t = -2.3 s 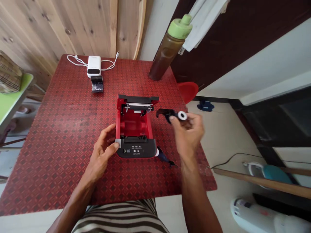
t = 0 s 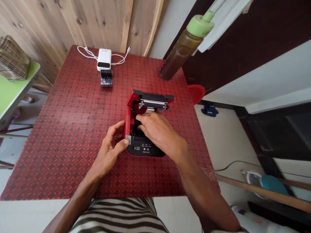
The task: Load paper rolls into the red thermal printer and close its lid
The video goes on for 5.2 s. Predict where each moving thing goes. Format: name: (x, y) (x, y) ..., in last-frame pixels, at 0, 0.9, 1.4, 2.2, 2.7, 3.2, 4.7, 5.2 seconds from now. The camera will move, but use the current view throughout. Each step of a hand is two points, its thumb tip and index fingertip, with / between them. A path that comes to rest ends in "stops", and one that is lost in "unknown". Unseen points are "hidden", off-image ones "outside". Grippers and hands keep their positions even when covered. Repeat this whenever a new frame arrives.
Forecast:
black paper roll with white core: (139, 126) (141, 125) (141, 125) (142, 119) stops
left hand: (130, 137)/(127, 123) (130, 137)/(127, 123) (130, 137)/(127, 123) (131, 85)/(134, 97) (134, 127)/(126, 113) (135, 128)/(130, 113) (129, 136)/(126, 123) (131, 137)/(127, 123)
right hand: (140, 123)/(136, 127) (150, 131)/(144, 142) (153, 128)/(151, 138) (154, 141)/(147, 142) (153, 143)/(147, 143) (152, 142)/(147, 142) (165, 151)/(167, 135) (156, 117)/(154, 116)

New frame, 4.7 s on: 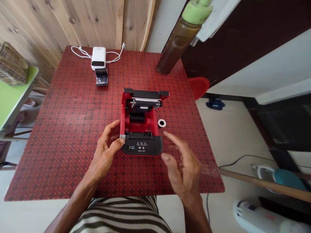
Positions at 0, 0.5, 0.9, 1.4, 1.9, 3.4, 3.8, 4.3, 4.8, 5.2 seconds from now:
black paper roll with white core: (161, 124) (161, 124) (161, 124) (161, 124) (161, 124) (194, 134) (150, 130) (136, 121) stops
black paper roll with white core: (138, 117) (138, 117) (136, 124) (136, 121) (183, 142) (163, 140) stops
right hand: (160, 149)/(162, 133) (150, 115)/(148, 113) (139, 122)/(136, 123) (137, 123)/(135, 123) (176, 146)/(176, 139) (181, 138)/(186, 122) (152, 136)/(144, 130) (144, 121)/(133, 119) (138, 119)/(132, 121) (145, 130)/(130, 131)

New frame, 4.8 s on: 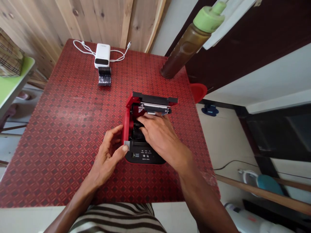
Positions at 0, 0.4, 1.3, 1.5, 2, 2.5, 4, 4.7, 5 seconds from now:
black paper roll with white core: (139, 128) (141, 127) (145, 131) hidden hidden hidden (138, 126) (138, 123) (141, 126)
left hand: (128, 143)/(125, 127) (129, 143)/(125, 127) (137, 97)/(133, 105) (134, 126)/(125, 107) (136, 136)/(129, 117) (127, 138)/(124, 124) (129, 142)/(125, 126) stops
right hand: (141, 123)/(135, 125) (150, 137)/(135, 137) (153, 152)/(145, 150) (155, 153)/(147, 151) (154, 151)/(146, 149) (164, 159)/(166, 147) (141, 124)/(133, 123) (140, 123)/(135, 119) (145, 127)/(140, 127)

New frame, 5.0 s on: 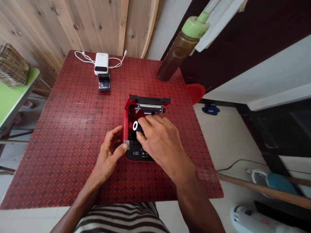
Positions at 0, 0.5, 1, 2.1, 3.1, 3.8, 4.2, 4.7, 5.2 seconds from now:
black paper roll with white core: (139, 127) (187, 118) (165, 124) hidden hidden hidden hidden (165, 124) (165, 124)
black paper roll with white core: (165, 146) (165, 146) (165, 146) (157, 130) (138, 129) (139, 129) (139, 127) (142, 131) (142, 131)
left hand: (127, 142)/(124, 128) (126, 141)/(123, 127) (123, 141)/(123, 127) (127, 141)/(124, 128) (128, 142)/(125, 129) (128, 141)/(125, 129) (128, 141)/(125, 129) (125, 118)/(122, 112) (128, 89)/(134, 101)
right hand: (143, 128)/(138, 128) (180, 116)/(186, 117) (159, 129)/(162, 124) (159, 135)/(152, 129) (142, 131)/(133, 132) (145, 135)/(143, 145) (142, 133)/(146, 142) (151, 140)/(144, 143) (151, 142)/(145, 147)

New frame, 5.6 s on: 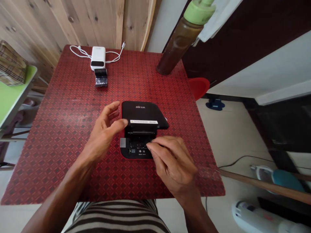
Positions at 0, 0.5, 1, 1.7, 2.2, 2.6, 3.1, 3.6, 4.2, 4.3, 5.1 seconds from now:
black paper roll with white core: (163, 120) (163, 120) (163, 120) (163, 120) (163, 120) (163, 120) (163, 120) (163, 120) (163, 120) (163, 120) (191, 124)
black paper roll with white core: (138, 128) (138, 128) (138, 128) (138, 128) (138, 128) (138, 128) (133, 124) (187, 139) (159, 139) stops
left hand: (127, 118)/(122, 103) (129, 131)/(125, 113) (123, 136)/(121, 122) (122, 138)/(120, 123) (123, 138)/(120, 123) (121, 140)/(119, 124) (122, 140)/(120, 125) (121, 139)/(119, 124) (116, 139)/(117, 124) (117, 139)/(118, 124) (119, 139)/(118, 124)
right hand: (154, 145)/(144, 146) (148, 147)/(146, 134) (156, 151)/(165, 134) (150, 155)/(163, 137) (150, 155)/(162, 137) (147, 130)/(138, 129) (133, 126)/(130, 126) (176, 142)/(178, 133) (159, 147)/(154, 133) (163, 148)/(158, 132) (176, 125)/(179, 118)

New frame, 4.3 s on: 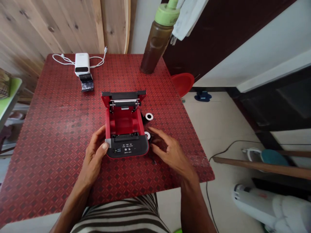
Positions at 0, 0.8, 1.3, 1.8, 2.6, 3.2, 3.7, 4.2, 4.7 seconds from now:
black paper roll with white core: (149, 118) (172, 117) (146, 136) (123, 125) (122, 123) (120, 124) (119, 124) hidden hidden
left hand: (105, 141)/(107, 126) (107, 140)/(107, 126) (108, 140)/(108, 127) (108, 141)/(109, 128) (109, 141)/(109, 128) (108, 141)/(108, 128) (99, 131)/(101, 121) (105, 112)/(106, 116) (111, 131)/(106, 118)
right hand: (152, 144)/(146, 129) (160, 120)/(162, 113) (146, 150)/(144, 140) (131, 128)/(123, 129) (130, 124)/(123, 128) (131, 122)/(113, 122) (130, 135)/(123, 141) (133, 143)/(122, 143) (133, 143)/(125, 135)

